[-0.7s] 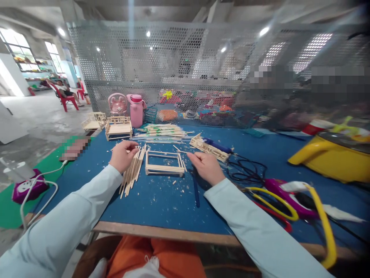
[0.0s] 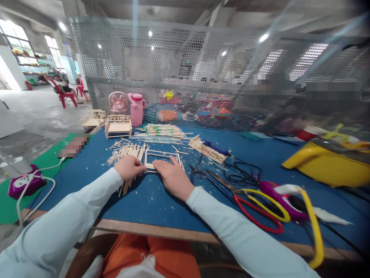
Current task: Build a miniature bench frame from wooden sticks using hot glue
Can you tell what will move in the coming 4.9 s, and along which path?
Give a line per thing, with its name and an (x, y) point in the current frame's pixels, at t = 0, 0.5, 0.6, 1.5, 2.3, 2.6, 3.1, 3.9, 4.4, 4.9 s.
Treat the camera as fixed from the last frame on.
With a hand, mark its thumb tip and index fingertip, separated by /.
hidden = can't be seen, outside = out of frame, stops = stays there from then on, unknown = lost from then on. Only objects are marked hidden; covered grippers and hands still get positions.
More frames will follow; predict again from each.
thin wooden stick: hidden hidden hidden hidden (132, 137) (146, 150) (155, 151) (164, 163) stops
left hand: (147, 167)/(143, 174) (144, 158)/(142, 162) (159, 169)/(158, 169) (162, 166)/(163, 155) (134, 142)/(134, 148) (154, 149)/(148, 150) (142, 141)/(137, 135) (146, 159)/(145, 162) (143, 165)/(145, 165) (146, 165)/(146, 167)
right hand: (160, 172)/(151, 164) (177, 156)/(176, 142) (189, 149)/(189, 140) (175, 161)/(174, 161) (175, 159)/(174, 158) (168, 168)/(164, 168) (177, 165)/(172, 167) (185, 166)/(186, 167) (186, 168)/(185, 168) (185, 169)/(185, 170)

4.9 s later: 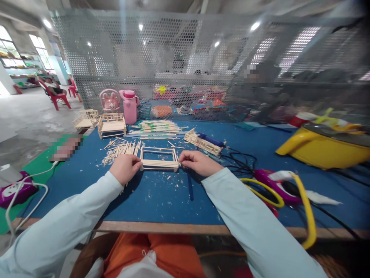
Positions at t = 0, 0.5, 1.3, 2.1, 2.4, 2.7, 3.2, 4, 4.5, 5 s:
thin wooden stick: (160, 161) (161, 161) (161, 160) (168, 160) (171, 162) (170, 157) (169, 151) (147, 133) (184, 170) (190, 186)
blue-handled cutting pliers: (190, 185) (190, 185) (190, 185) (190, 185) (190, 185) (190, 185) (190, 185) (196, 172) (197, 148) (207, 159)
left hand: (142, 163)/(142, 164) (144, 161)/(144, 154) (174, 165)/(173, 165) (168, 161)/(169, 156) (172, 166)/(171, 167) (170, 159)/(172, 155) (164, 155)/(164, 155) (144, 137)/(147, 135) (175, 169)/(178, 175) (183, 182)/(185, 193)
right hand: (181, 164)/(181, 164) (181, 166)/(181, 164) (179, 163)/(180, 165) (180, 160)/(180, 162) (183, 154)/(183, 156) (174, 158)/(170, 160) (185, 150)/(180, 146) (207, 173)/(211, 176) (211, 155)/(208, 157) (193, 180)/(183, 157)

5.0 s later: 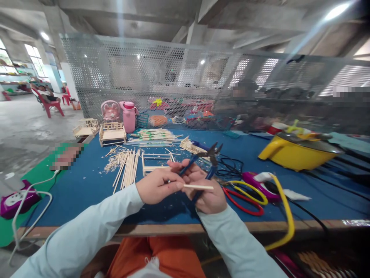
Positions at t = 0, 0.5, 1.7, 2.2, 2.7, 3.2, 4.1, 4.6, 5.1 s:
thin wooden stick: (190, 186) (167, 152) (176, 175) (173, 163) (170, 154) (159, 165) (161, 166) stops
blue-handled cutting pliers: (203, 162) (186, 170) (194, 169) (193, 170) hidden hidden hidden hidden hidden
left hand: (184, 183)/(185, 193) (165, 156)/(165, 164) (178, 172)/(177, 183) (162, 164)/(168, 154) (168, 157)/(171, 148) (145, 161)/(142, 166) (148, 166)/(145, 168) (146, 169)/(143, 171) (150, 169)/(149, 172)
right hand: (192, 181)/(183, 161) (189, 180)/(178, 165) (194, 177)/(187, 172) (189, 176)/(200, 167) (178, 157)/(174, 158) (175, 165)/(171, 167) (177, 169)/(173, 168) (178, 171)/(172, 169) (177, 171)/(173, 165)

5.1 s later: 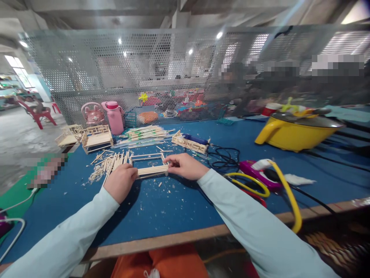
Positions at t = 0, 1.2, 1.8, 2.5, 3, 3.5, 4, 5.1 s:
thin wooden stick: (150, 168) (148, 168) (151, 168) (152, 168) (152, 169) (152, 169) (131, 150) (132, 151)
blue hot glue gun: (197, 140) (197, 140) (197, 140) (193, 138) (193, 140) (197, 131) (191, 149) (188, 152)
left hand: (138, 172)/(137, 176) (131, 174)/(133, 169) (141, 174)/(143, 176) (140, 173)/(142, 175) (141, 172)/(143, 175) (143, 167)/(144, 173) (126, 157)/(128, 163) (128, 159)/(129, 164)
right hand: (168, 171)/(163, 164) (165, 170)/(164, 170) (175, 160)/(171, 155) (187, 137)/(185, 135) (184, 142)/(192, 144) (193, 131)/(192, 137) (190, 151)/(192, 157) (186, 153)/(193, 159)

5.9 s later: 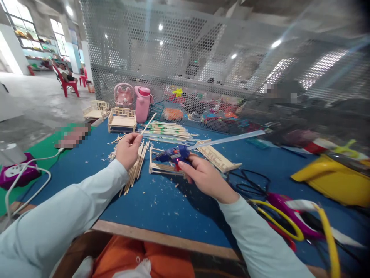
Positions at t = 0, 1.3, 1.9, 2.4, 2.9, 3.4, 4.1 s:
thin wooden stick: (146, 128) (150, 131) (174, 165) (174, 167) (174, 167) (170, 166) (162, 164)
blue hot glue gun: (176, 156) (183, 155) (225, 148) (219, 150) (218, 150) (227, 156) (227, 156)
left hand: (142, 136)/(143, 138) (144, 139)/(146, 142) (166, 163)/(165, 167) (166, 163)/(165, 167) (167, 163)/(164, 169) (141, 145)/(144, 144) (154, 167)/(149, 167)
right hand: (178, 162)/(179, 169) (186, 161)/(184, 166) (223, 151)/(223, 143) (221, 152)/(215, 146) (219, 153)/(214, 146) (241, 147)/(238, 135) (171, 170)/(165, 165)

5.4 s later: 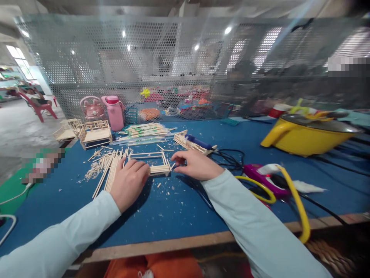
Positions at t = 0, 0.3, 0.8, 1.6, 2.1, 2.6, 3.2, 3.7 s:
rectangular wooden stick bench frame: (149, 164) (149, 164) (149, 164) (149, 164) (149, 164) (145, 145) (143, 153) (148, 162)
thin wooden stick: (155, 168) (155, 167) (154, 167) (150, 165) (149, 165) (145, 154) (144, 161) (149, 169)
left hand: (148, 172)/(150, 171) (149, 172)/(153, 174) (150, 172)/(153, 173) (136, 172)/(132, 171) (135, 173)/(129, 158) (129, 161)/(120, 144) (127, 154)/(125, 153) (130, 164)/(128, 161)
right hand: (176, 168)/(172, 163) (169, 170)/(167, 169) (169, 170)/(167, 169) (170, 167)/(174, 173) (171, 151)/(179, 163) (169, 147)/(171, 142) (169, 148)/(169, 149) (168, 155)/(169, 159)

